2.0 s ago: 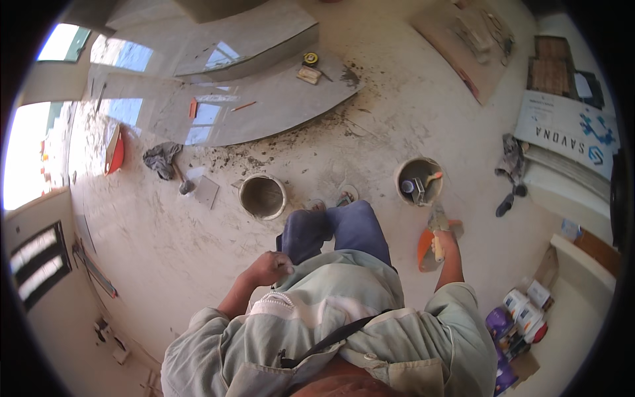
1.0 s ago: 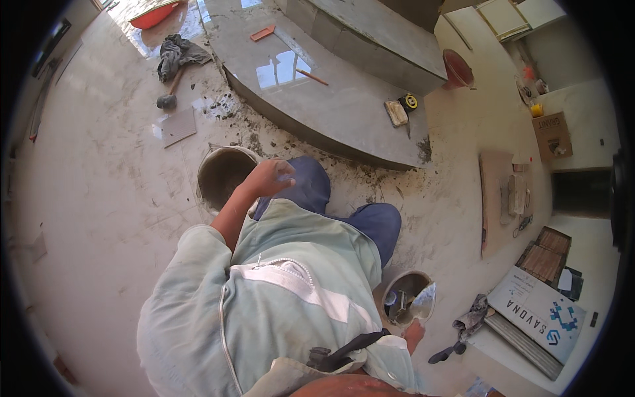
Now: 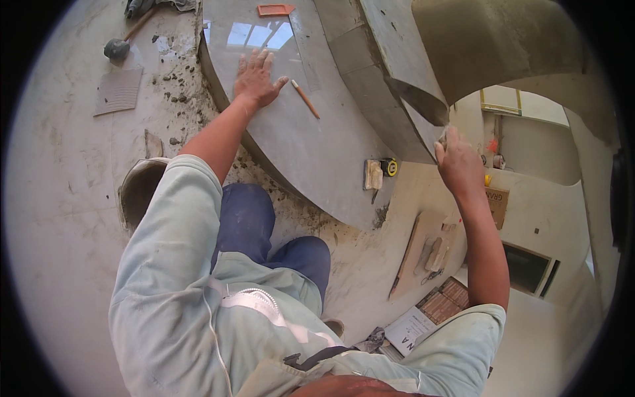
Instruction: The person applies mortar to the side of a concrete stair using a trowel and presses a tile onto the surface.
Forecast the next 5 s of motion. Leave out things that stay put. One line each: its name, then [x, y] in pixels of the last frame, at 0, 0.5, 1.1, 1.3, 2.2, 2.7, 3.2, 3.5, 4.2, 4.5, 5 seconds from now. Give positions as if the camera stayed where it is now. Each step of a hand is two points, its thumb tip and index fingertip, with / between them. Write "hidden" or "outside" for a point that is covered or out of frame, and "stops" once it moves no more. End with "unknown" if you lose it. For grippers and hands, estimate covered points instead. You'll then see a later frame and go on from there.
pointed steel trowel with wooden handle: [436, 119] [389, 16] outside outside outside outside outside outside outside outside outside
right hand: [438, 141]/[450, 139] [401, 13]/[403, 17] outside outside outside outside outside outside outside outside outside

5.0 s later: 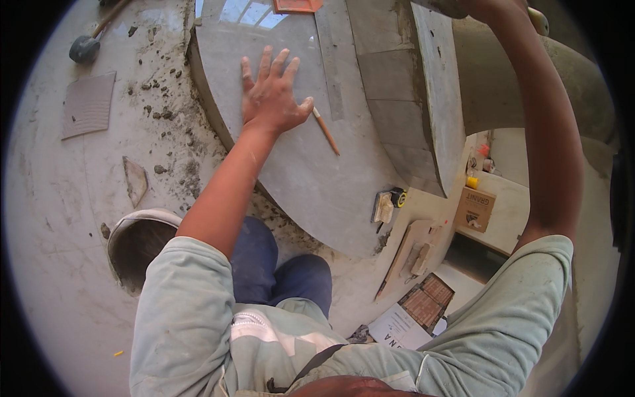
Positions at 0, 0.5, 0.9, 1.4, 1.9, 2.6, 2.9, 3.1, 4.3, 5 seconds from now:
pointed steel trowel with wooden handle: [458, 8] outside [456, 30] [448, 39] [448, 51] outside [385, 43] [405, 124] [421, 168] [422, 180]
right hand: [464, 1]/[475, 0] outside [477, 27]/[486, 24] [474, 46]/[480, 47] [446, 49]/[429, 48] outside [380, 27]/[359, 28] [402, 106]/[382, 106] [421, 161]/[401, 158] [421, 183]/[405, 183]

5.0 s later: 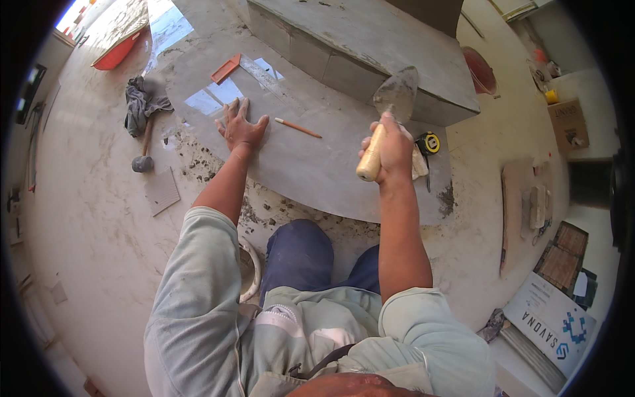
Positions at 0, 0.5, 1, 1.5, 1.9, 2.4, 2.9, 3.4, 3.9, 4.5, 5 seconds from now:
pointed steel trowel with wooden handle: [390, 108] [445, 121] [450, 355] [437, 342] [427, 340] [462, 307] [351, 92] [385, 114] [389, 101] [428, 68] [354, 28]
left hand: [265, 118]/[246, 100] [274, 124]/[251, 106] [276, 148]/[260, 134] [303, 259]/[290, 237] [301, 263]/[282, 230] [311, 245]/[286, 213] [313, 243]/[289, 213] stops
right hand: [386, 111]/[378, 122] [465, 156]/[470, 144] [455, 363]/[467, 351] [429, 351]/[440, 347] [422, 348]/[432, 346] [456, 313]/[453, 313] [349, 105]/[351, 120] [374, 118]/[375, 130] [387, 108]/[391, 117] [443, 77]/[451, 75] [365, 24]/[379, 17]

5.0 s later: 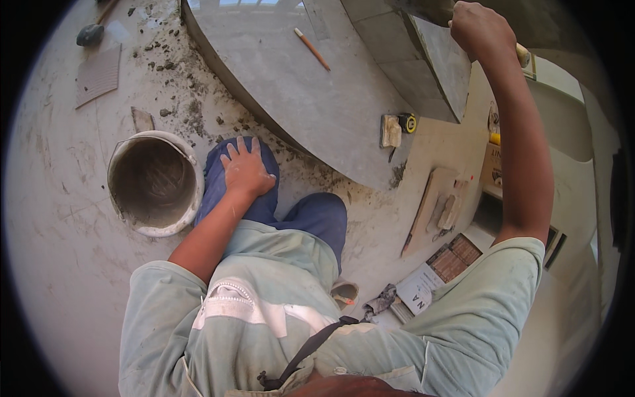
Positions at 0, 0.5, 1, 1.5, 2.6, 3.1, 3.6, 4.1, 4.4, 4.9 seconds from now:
pointed steel trowel with wooden handle: [444, 16] [463, 58] outside [443, 11] [450, 3] outside [434, 5] [439, 19] [440, 7] [441, 1]
right hand: [459, 23]/[469, 27] [481, 64]/[482, 66] outside [456, 9]/[467, 5] [468, 3]/outside outside [456, 2]/outside [461, 16]/[462, 15] [467, 19]/[469, 19] [464, 12]/[468, 14]

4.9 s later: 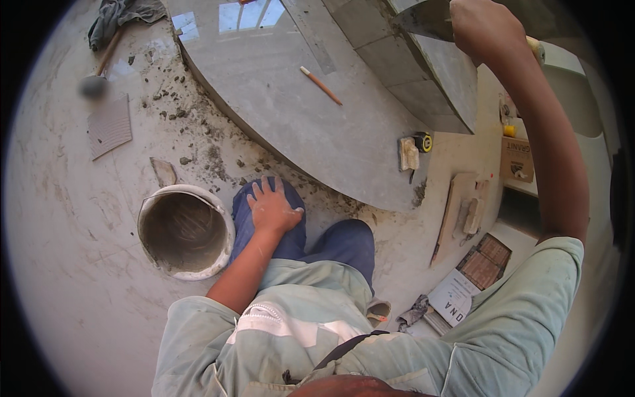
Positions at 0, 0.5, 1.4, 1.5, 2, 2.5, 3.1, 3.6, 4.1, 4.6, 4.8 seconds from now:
pointed steel trowel with wooden handle: [444, 22] [445, 29] [454, 73] [446, 63] [389, 59] [367, 18] [372, 22] [393, 64] [470, 113] [459, 49] [460, 59]
right hand: [469, 31]/[472, 32] [474, 43]/[481, 44] [472, 64]/[478, 63] [467, 78]/[469, 85] [385, 57]/[364, 66] [365, 3]/[343, 15] [366, 16]/[340, 24] [393, 51]/[370, 57] [468, 136]/[473, 134] [468, 63]/[478, 62] [470, 71]/[478, 71]

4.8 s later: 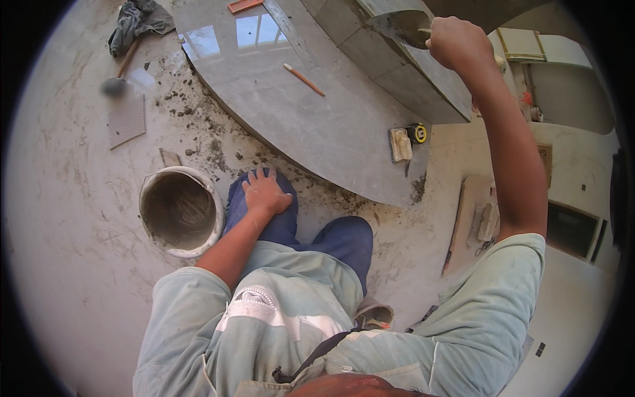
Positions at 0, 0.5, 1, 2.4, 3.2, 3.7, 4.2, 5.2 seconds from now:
pointed steel trowel with wooden handle: [422, 31] [410, 22] [410, 41] [477, 102] [343, 21] [353, 29] [405, 95] [362, 63]
right hand: [434, 39]/[445, 40] [428, 33]/[431, 32] [433, 44]/[435, 45] [493, 109]/[496, 112] [339, 20]/[332, 35] [343, 26]/[342, 43] [398, 94]/[387, 104] [354, 62]/[341, 75]

